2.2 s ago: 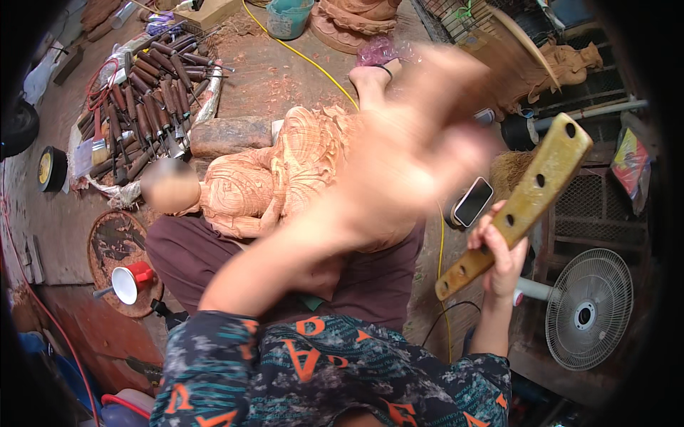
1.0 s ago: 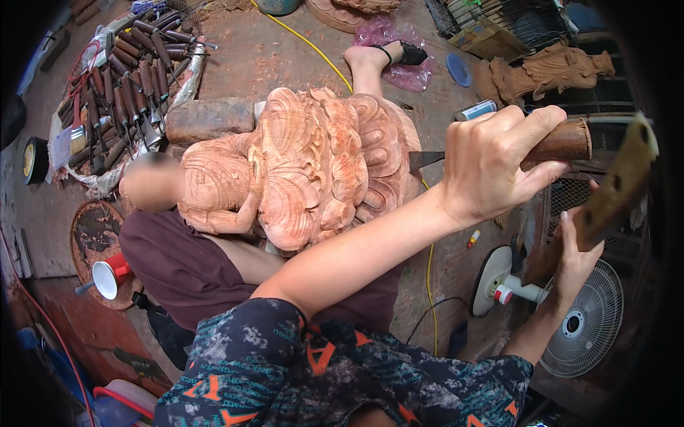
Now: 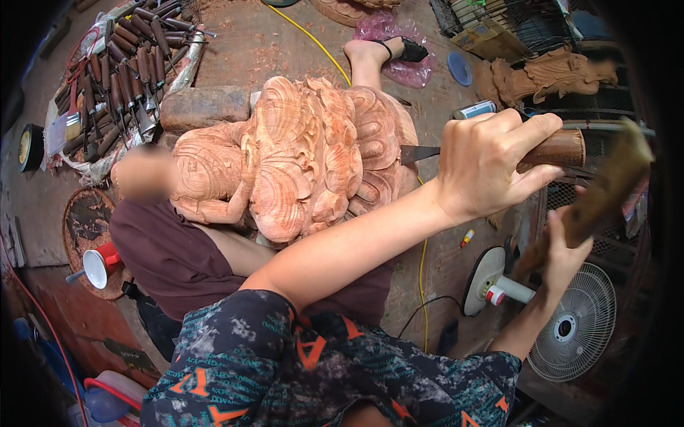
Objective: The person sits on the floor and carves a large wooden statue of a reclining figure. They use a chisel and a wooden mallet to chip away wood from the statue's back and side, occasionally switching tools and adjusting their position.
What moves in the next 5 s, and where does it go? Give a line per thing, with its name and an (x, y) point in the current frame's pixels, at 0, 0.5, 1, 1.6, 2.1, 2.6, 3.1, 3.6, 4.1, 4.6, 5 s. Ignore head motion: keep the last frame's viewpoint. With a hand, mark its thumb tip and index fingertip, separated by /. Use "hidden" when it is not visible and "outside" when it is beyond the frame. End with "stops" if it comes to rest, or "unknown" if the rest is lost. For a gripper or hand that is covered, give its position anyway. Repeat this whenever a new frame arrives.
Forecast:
wooden-handled flat chisel: (552, 148) (550, 142) (561, 205) (555, 185) (550, 183) (555, 219) (560, 220) (558, 210) (554, 199) (547, 203) (556, 221)
flat yellowish mallet with holes: (591, 205) (590, 195) (579, 233) (579, 233) (576, 230) (577, 249) (575, 264) (575, 263) (582, 246) (572, 238) (574, 248)
left hand: (549, 174)/(548, 124) (551, 163)/(550, 117) (546, 221)/(565, 179) (546, 205)/(554, 164) (541, 203)/(546, 158) (537, 232)/(547, 199) (540, 232)/(556, 193) (542, 222)/(553, 186) (544, 216)/(551, 180) (537, 219)/(544, 179) (540, 237)/(553, 200)
right hand: (551, 212)/(574, 191) (555, 205)/(579, 174) (544, 235)/(565, 213) (543, 243)/(573, 219) (538, 245)/(566, 224) (536, 253)/(563, 228) (544, 256)/(560, 239) (545, 253)/(576, 227) (540, 250)/(564, 230) (529, 252)/(556, 229) (540, 246)/(564, 224)

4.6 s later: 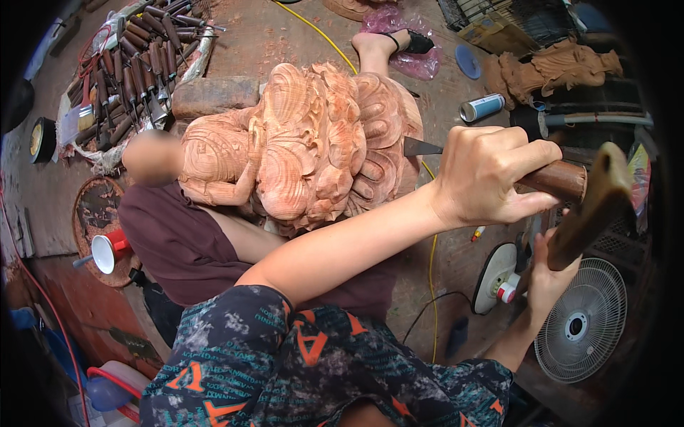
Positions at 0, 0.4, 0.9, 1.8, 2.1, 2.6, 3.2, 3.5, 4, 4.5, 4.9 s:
wooden-handled flat chisel: (554, 178) (563, 197) (544, 143) (555, 179) (553, 180) (544, 184) (555, 217) (545, 179) (547, 229) (548, 198) (544, 203)
flat yellowish mallet with holes: (582, 222) (584, 233) (589, 222) (577, 254) (583, 248) (584, 232) (576, 234) (586, 238) (566, 254) (573, 267) (568, 254)
left hand: (544, 196)/(549, 153) (548, 214)/(559, 174) (546, 167)/(543, 126) (547, 204)/(552, 161) (546, 199)/(548, 159) (540, 202)/(542, 163) (538, 230)/(553, 190) (540, 200)/(544, 160) (533, 244)/(546, 203) (541, 217)/(542, 178) (537, 224)/(538, 179)
right hand: (539, 238)/(566, 213) (550, 230)/(574, 208) (547, 228)/(572, 205) (543, 246)/(572, 223) (544, 242)/(569, 223) (548, 240)/(575, 218) (534, 241)/(562, 217) (543, 237)/(568, 217) (522, 260)/(543, 244) (538, 259)/(568, 238) (540, 261)/(565, 246)

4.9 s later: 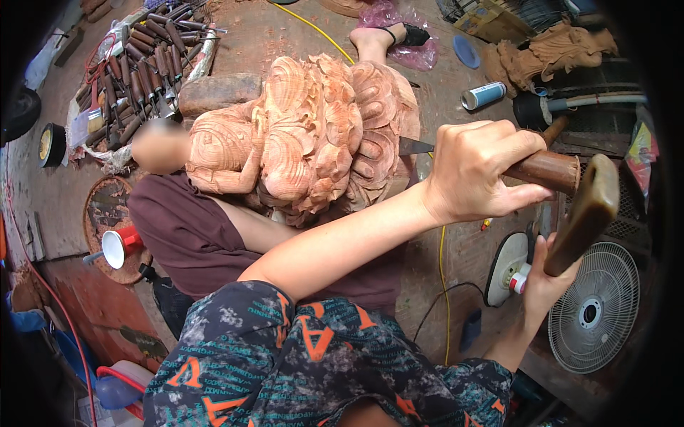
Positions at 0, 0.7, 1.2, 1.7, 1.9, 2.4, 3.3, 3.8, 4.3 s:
wooden-handled flat chisel: (544, 170) (543, 218) (542, 200) (535, 220) (543, 192) (538, 194) (542, 235) (532, 230) (538, 220)
flat yellowish mallet with holes: (577, 230) (570, 243) (574, 256) (575, 261) (575, 263) (567, 231) (557, 246) (549, 268) (559, 289)
left hand: (540, 192)/(535, 145) (530, 232)/(536, 194) (533, 215)/(536, 176) (529, 230)/(527, 197) (537, 212)/(533, 172) (533, 213)/(528, 174) (526, 244)/(532, 201) (517, 242)/(529, 207) (521, 234)/(529, 199)
right hand: (548, 238)/(573, 222) (524, 247)/(546, 231) (535, 250)/(564, 228) (543, 252)/(571, 229) (543, 252)/(573, 229) (533, 243)/(562, 226) (512, 250)/(537, 235) (505, 270)/(536, 246) (520, 274)/(546, 256)

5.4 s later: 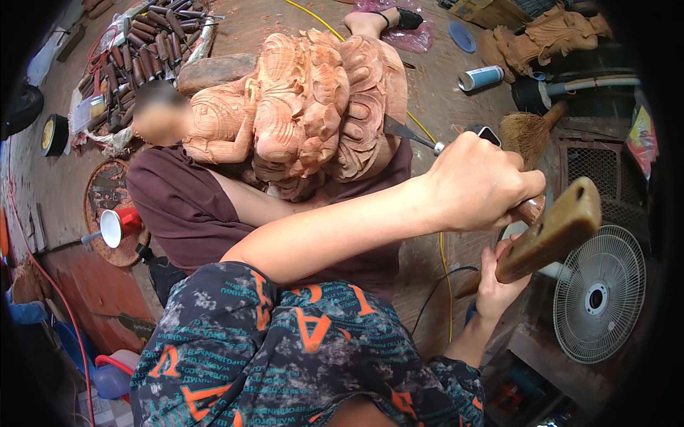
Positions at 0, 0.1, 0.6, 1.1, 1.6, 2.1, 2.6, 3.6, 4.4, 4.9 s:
wooden-handled flat chisel: (527, 208) (528, 217) (527, 228) (537, 202) (531, 211) (515, 211) (498, 262) (497, 242) (488, 258) (510, 231)
flat yellowish mallet with holes: (540, 241) (538, 261) (536, 267) (547, 269) (558, 274) (532, 236) (530, 268) (529, 308) (518, 272) (527, 300)
left hand: (513, 208)/(519, 189) (517, 210)/(518, 195) (521, 216)/(511, 206) (526, 190)/(523, 183) (522, 205)/(515, 193) (509, 207)/(506, 193) (505, 240)/(486, 236) (504, 227)/(487, 221) (485, 247)/(483, 235) (511, 214)/(492, 210)
right hand: (491, 249)/(512, 240) (491, 252)/(514, 242) (490, 257)/(516, 244) (505, 258)/(533, 243) (519, 259)/(542, 247) (507, 251)/(529, 237) (489, 261)/(514, 250) (498, 272)/(518, 264) (470, 271)/(501, 257) (483, 276)/(513, 268)

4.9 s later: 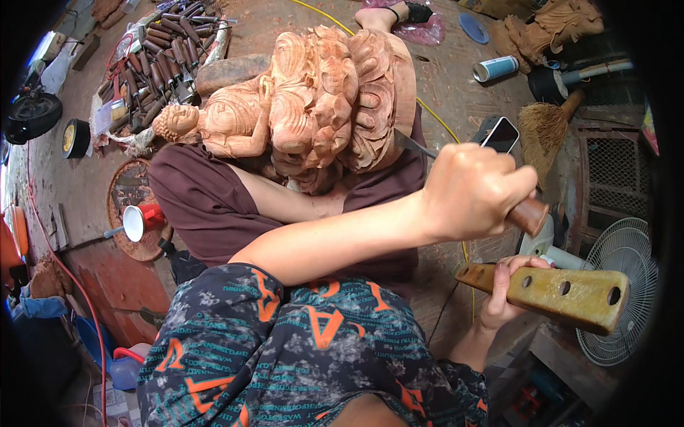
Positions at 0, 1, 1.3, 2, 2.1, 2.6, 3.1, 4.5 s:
wooden-handled flat chisel: (525, 213) (504, 234) (499, 240) (521, 224) (517, 220) (534, 231) (528, 229) (490, 255)
flat yellowish mallet with holes: (547, 290) (525, 259) (521, 263) (557, 297) (540, 271) (558, 257) (552, 262) (520, 292)
left hand: (526, 196)/(505, 192) (504, 226)/(490, 214) (498, 230)/(485, 216) (512, 211)/(504, 197) (510, 210)/(501, 194) (524, 215)/(512, 200) (515, 212)/(504, 199) (486, 245)/(477, 230)
right hand: (501, 266)/(532, 256) (494, 257)/(517, 251) (486, 255)/(516, 245) (524, 259)/(552, 248) (516, 259)/(541, 251) (509, 248)/(529, 242) (502, 251)/(526, 241) (475, 268)/(497, 258)

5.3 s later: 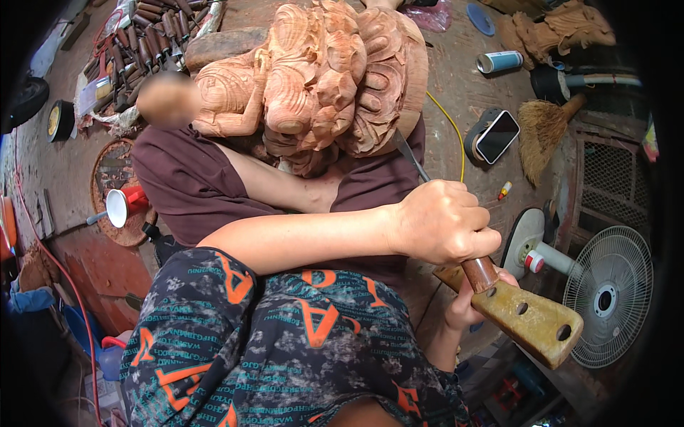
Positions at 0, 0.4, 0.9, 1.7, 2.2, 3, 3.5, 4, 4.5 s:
wooden-handled flat chisel: (478, 269) (479, 269) (484, 264) (475, 261) (465, 273) (461, 268) (456, 263) (469, 270) (470, 264)
flat yellowish mallet with holes: (516, 313) (514, 320) (512, 314) (504, 310) (495, 284) (483, 296) (474, 286) (503, 314) (496, 306)
left hand: (471, 256)/(469, 238) (473, 254)/(467, 238) (474, 250)/(469, 233) (464, 245)/(462, 230) (458, 258)/(453, 244) (453, 256)/(451, 240) (452, 252)/(450, 239) (459, 256)/(460, 239) (461, 251)/(460, 235)
right hand: (472, 278)/(505, 273) (479, 282)/(506, 279) (473, 272)/(493, 271) (459, 269)/(479, 265) (449, 268)/(468, 263) (457, 272)/(470, 271) (447, 268)/(473, 267) (469, 275)/(495, 278) (462, 270)/(485, 269)

